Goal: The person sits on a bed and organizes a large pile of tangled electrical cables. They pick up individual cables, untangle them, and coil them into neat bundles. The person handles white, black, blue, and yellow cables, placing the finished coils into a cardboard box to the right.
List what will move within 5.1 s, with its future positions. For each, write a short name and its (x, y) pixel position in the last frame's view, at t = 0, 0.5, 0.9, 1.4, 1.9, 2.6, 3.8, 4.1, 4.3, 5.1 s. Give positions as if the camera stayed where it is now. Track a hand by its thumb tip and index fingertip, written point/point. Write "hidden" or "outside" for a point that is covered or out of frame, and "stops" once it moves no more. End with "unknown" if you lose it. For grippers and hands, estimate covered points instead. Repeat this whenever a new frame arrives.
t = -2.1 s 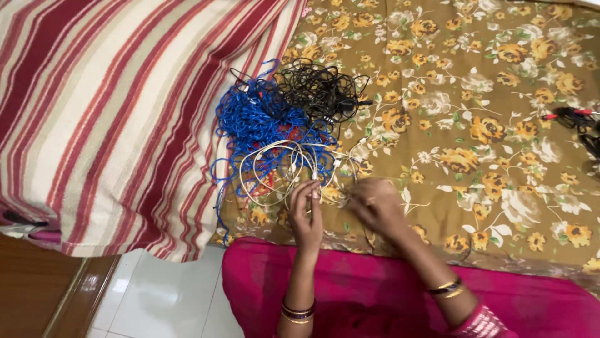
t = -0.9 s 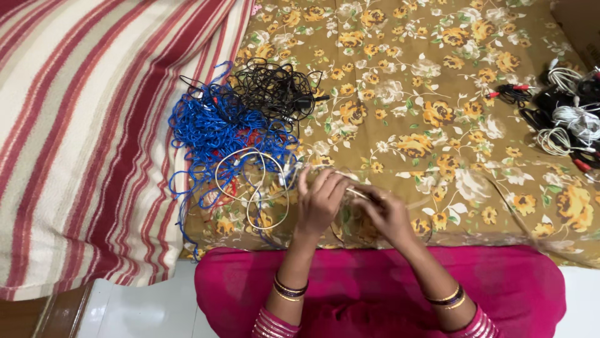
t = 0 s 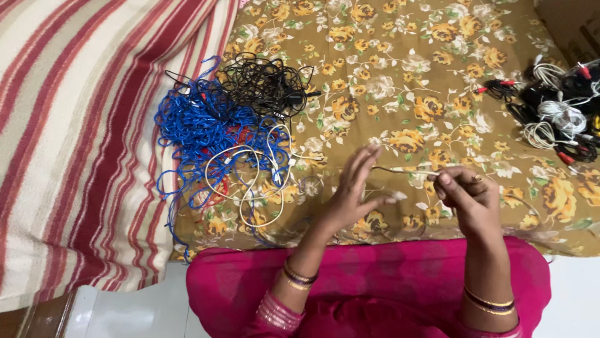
long cream cable: (459, 178) (406, 199) (390, 211) (383, 197) (369, 224) (343, 197) (376, 228) (332, 208) (352, 214) (355, 216)
left hand: (390, 199)/(377, 157) (345, 171)/(349, 151) (373, 187)/(378, 170) (357, 184)/(364, 176) (347, 178)/(356, 174) (317, 182)/(328, 176) (356, 222)/(363, 227) (315, 194)/(325, 191) (349, 203)/(360, 207) (335, 205)/(345, 207)
right hand: (444, 177)/(437, 178) (411, 198)/(413, 188) (396, 214)/(397, 207) (403, 197)/(409, 192) (390, 230)/(390, 223) (402, 226)/(383, 207) (415, 203)/(418, 200) (397, 242)/(387, 239) (390, 249)/(382, 243) (400, 203)/(398, 200)

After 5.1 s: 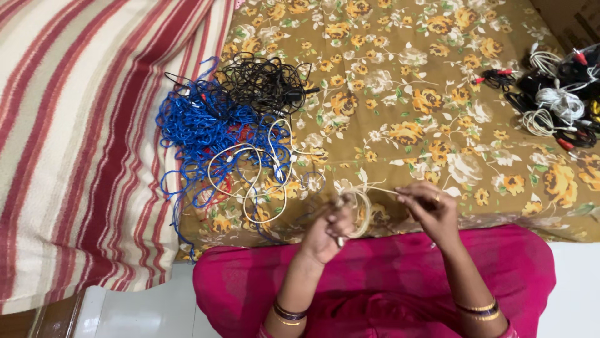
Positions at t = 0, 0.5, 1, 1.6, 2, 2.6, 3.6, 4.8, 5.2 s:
long cream cable: (357, 210) (358, 218) (377, 227) (377, 232) (375, 227) (367, 214) (374, 218) (386, 234) (385, 229)
left hand: (337, 200)/(347, 201) (358, 200)/(364, 206) (376, 218)/(382, 228) (356, 217)/(364, 228) (356, 212)/(364, 224) (350, 200)/(359, 210) (348, 203)/(360, 213) (377, 220)/(379, 212) (374, 210)/(382, 218)
right hand: (401, 196)/(399, 193) (384, 244)/(378, 238) (402, 216)/(395, 209) (385, 211)/(380, 206) (389, 208)/(386, 201) (391, 224)/(397, 221) (391, 208)/(381, 207) (402, 222)/(387, 225) (392, 219)/(387, 219)

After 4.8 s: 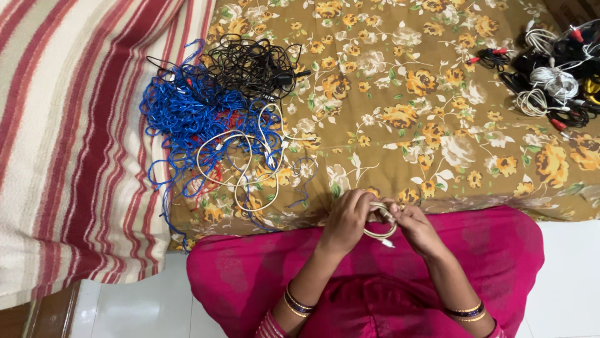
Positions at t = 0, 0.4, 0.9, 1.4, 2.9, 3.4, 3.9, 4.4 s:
long cream cable: (379, 222) (377, 216) (401, 199) (545, 114) (522, 61) stops
short cream cable: (272, 122) (272, 122) (272, 122) (272, 122) (272, 122) (272, 122) (277, 125) (416, 109)
left hand: (370, 208)/(371, 199) (367, 197)/(374, 205) (399, 185)/(396, 170) (468, 130)/(468, 116) (505, 97)/(500, 67) (457, 137)/(446, 112) (338, 192)/(338, 185) (314, 197)/(310, 187)
right hand: (394, 209)/(379, 212) (384, 206)/(379, 206) (401, 207)/(406, 184) (566, 109)/(571, 104) (482, 65)/(511, 35) (463, 97)/(479, 88) (321, 139)/(318, 131) (457, 98)/(457, 98)

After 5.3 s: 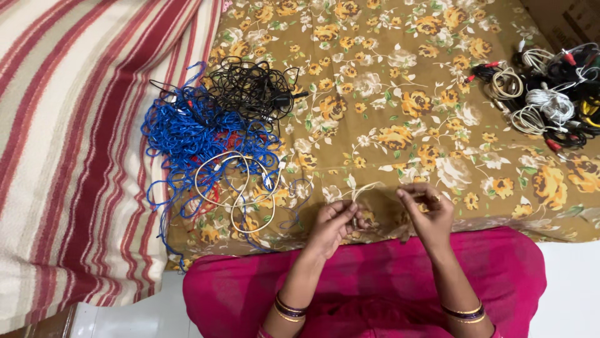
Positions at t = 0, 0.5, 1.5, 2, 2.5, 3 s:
short cream cable: (373, 187) (331, 207) (333, 205) (357, 211) (344, 205) (356, 211)
left hand: (353, 207)/(360, 208) (334, 198)/(338, 193) (337, 206)/(337, 197) (355, 217)/(358, 210) (341, 208)/(345, 204) (353, 217)/(358, 210)
right hand: (402, 192)/(404, 186) (368, 234)/(353, 221) (357, 236)/(356, 222) (370, 219)/(373, 209) (374, 222)/(382, 222) (361, 235)/(366, 222)

